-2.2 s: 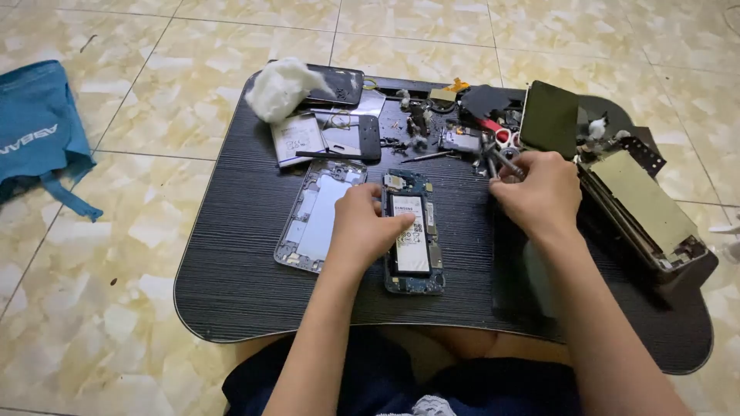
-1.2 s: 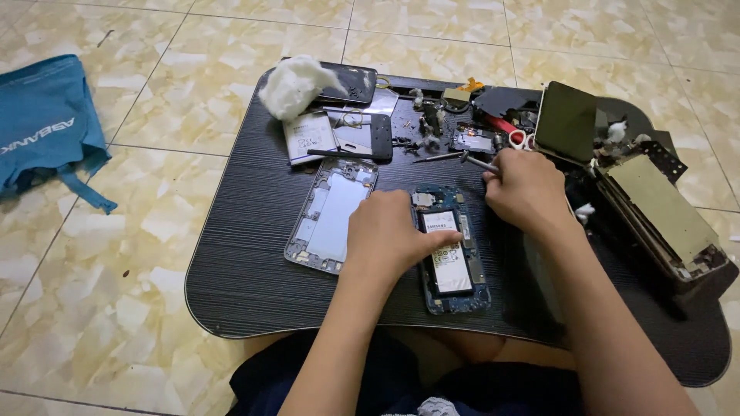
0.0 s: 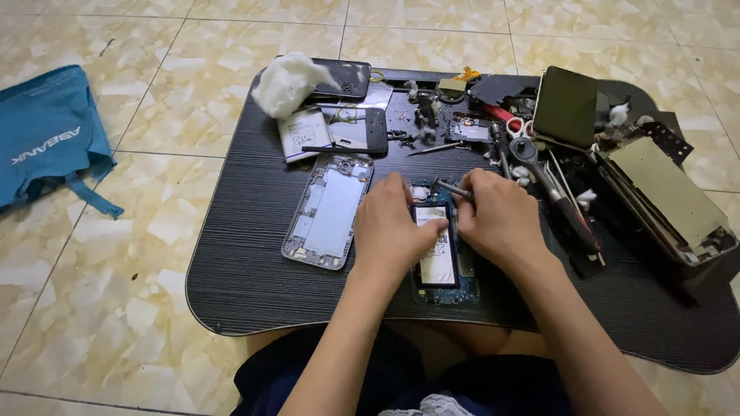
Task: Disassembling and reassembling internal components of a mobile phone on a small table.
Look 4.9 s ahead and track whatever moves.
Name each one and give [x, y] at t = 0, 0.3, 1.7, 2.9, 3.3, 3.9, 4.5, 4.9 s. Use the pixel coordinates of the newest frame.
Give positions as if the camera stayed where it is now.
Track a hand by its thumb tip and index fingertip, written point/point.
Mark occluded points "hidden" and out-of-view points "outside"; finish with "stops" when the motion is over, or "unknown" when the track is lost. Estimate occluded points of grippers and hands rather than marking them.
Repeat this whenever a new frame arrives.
gray precision screwdriver: [462, 193] [464, 193] [492, 213] [499, 195] [502, 195] [503, 195] [510, 192] [495, 166]
left hand: [441, 227]/[409, 208] [439, 229]/[407, 208] [458, 226]/[456, 228] [425, 214]/[437, 223] [430, 215]/[441, 227] [429, 217]/[439, 230] [417, 207]/[432, 220] [432, 220]/[429, 201]
right hand: [462, 204]/[463, 194] [469, 206]/[464, 193] [462, 233]/[466, 232] [502, 177]/[479, 197] [505, 175]/[483, 198] [502, 179]/[479, 201] [512, 178]/[489, 195] [477, 158]/[471, 176]

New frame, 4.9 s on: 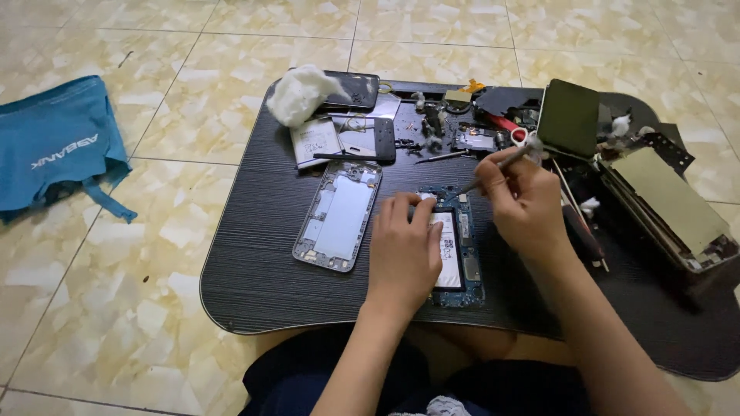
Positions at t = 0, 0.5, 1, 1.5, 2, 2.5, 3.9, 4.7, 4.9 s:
gray precision screwdriver: [497, 169] [484, 173] [480, 172] [474, 173] [467, 175] [456, 163] stops
left hand: [436, 221]/[434, 203] [437, 224]/[435, 208] [437, 224]/[435, 208] [439, 224]/[437, 210] [438, 224]/[436, 209] [480, 157]/[463, 131] [457, 170]/[461, 149] [466, 173]/[462, 155] [462, 172]/[463, 155]
right hand: [480, 161]/[474, 178] [470, 164]/[466, 176] [468, 166]/[465, 178] [458, 170]/[458, 178] [451, 175]/[453, 179] [444, 184]/[451, 190] [439, 192]/[441, 188] [448, 193]/[447, 191] [446, 194]/[445, 189]

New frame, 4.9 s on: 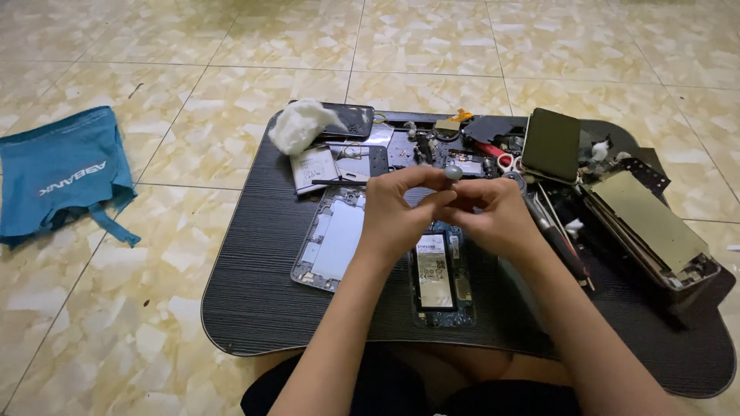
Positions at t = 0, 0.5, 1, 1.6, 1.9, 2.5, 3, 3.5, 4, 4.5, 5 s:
gray precision screwdriver: [449, 186] [448, 189] [437, 184] [444, 189] [446, 189] [451, 185] [460, 181] [501, 185] [486, 211] [484, 212] [470, 200]
left hand: [453, 192]/[453, 177] [456, 193]/[458, 177] [449, 191]/[445, 175] [453, 199]/[457, 186] [457, 195]/[456, 182] [457, 194]/[453, 183] [459, 190]/[464, 174] [420, 220]/[421, 201] [440, 232]/[429, 209] [438, 241]/[423, 215] [440, 230]/[425, 203]
right hand: [439, 213]/[438, 208] [439, 216]/[438, 214] [434, 216]/[428, 212] [441, 204]/[435, 212] [428, 217]/[434, 211] [437, 211]/[446, 215] [438, 218]/[440, 208] [497, 214]/[505, 202] [491, 236]/[496, 223] [477, 227]/[484, 211] [451, 235]/[461, 224]

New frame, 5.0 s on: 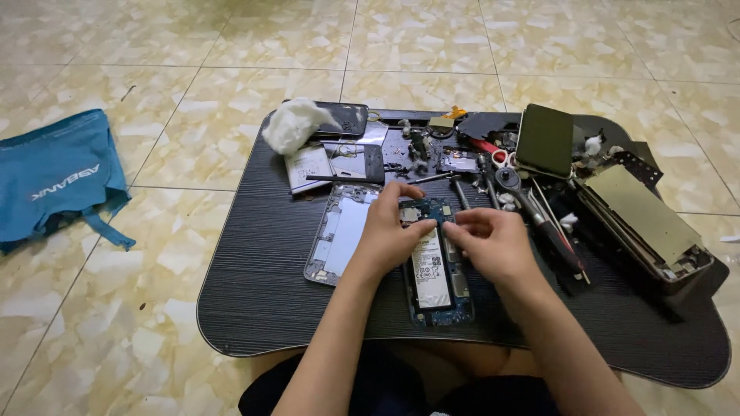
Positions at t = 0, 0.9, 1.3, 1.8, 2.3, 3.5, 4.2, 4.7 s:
opened phone with blue circuit board and white battery: [435, 262] [441, 261] [439, 258] [438, 252] [440, 253] [444, 237] [437, 226] [438, 226]
left hand: [436, 226]/[420, 200] [428, 197]/[417, 196] [417, 192]/[410, 195] [412, 186]/[407, 190] [413, 186]/[405, 193] [445, 206]/[428, 204] [421, 201]/[430, 201] [422, 202]/[430, 201]
right hand: [446, 231]/[456, 220] [455, 228]/[459, 220] [452, 220]/[450, 210] [475, 199]/[451, 208] [457, 216]/[450, 214] [480, 214]/[469, 202] [460, 226]/[450, 202] [460, 225]/[449, 203]

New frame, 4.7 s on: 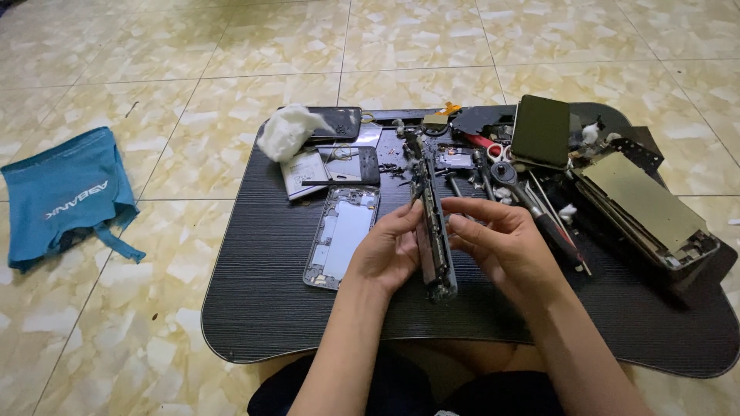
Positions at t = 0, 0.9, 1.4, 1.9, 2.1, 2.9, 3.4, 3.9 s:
opened phone with blue circuit board and white battery: [432, 225] [435, 223] [441, 217] [439, 217] [439, 218] [464, 196] [461, 225] [460, 227]
left hand: [418, 202]/[427, 200] [419, 189]/[414, 198] [425, 206]/[414, 211] [426, 209]/[414, 210] [436, 224]/[420, 214] [444, 208]/[435, 194] [435, 202]/[429, 208] [434, 198]/[429, 211]
right hand: [455, 223]/[444, 202] [455, 224]/[457, 207] [463, 219]/[469, 207] [464, 220]/[469, 206] [463, 220]/[469, 206] [455, 215]/[480, 207] [456, 217]/[472, 221] [463, 216]/[473, 219]

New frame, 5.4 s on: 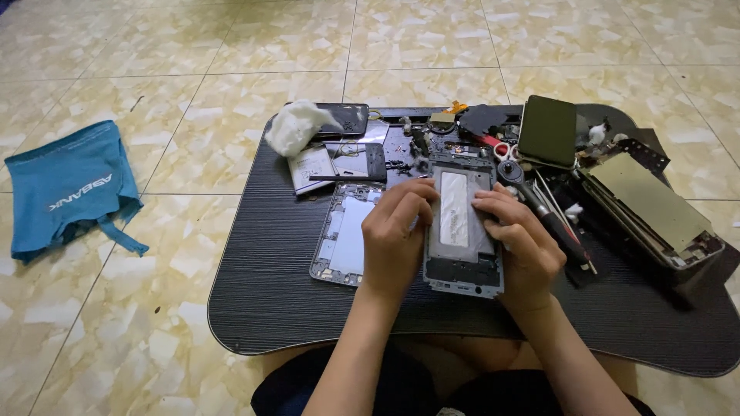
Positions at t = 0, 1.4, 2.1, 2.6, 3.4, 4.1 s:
opened phone with blue circuit board and white battery: [464, 225] [488, 213] [445, 239] stops
left hand: [434, 196]/[432, 220] [451, 201]/[458, 193] [414, 232]/[407, 229] [435, 244]/[434, 218] [429, 283]/[422, 234] [430, 282]/[422, 235]
right hand: [473, 212]/[477, 224] [477, 206]/[494, 207] [447, 244]/[463, 224] [466, 225]/[472, 217] [452, 266]/[451, 244] [512, 221]/[506, 206]

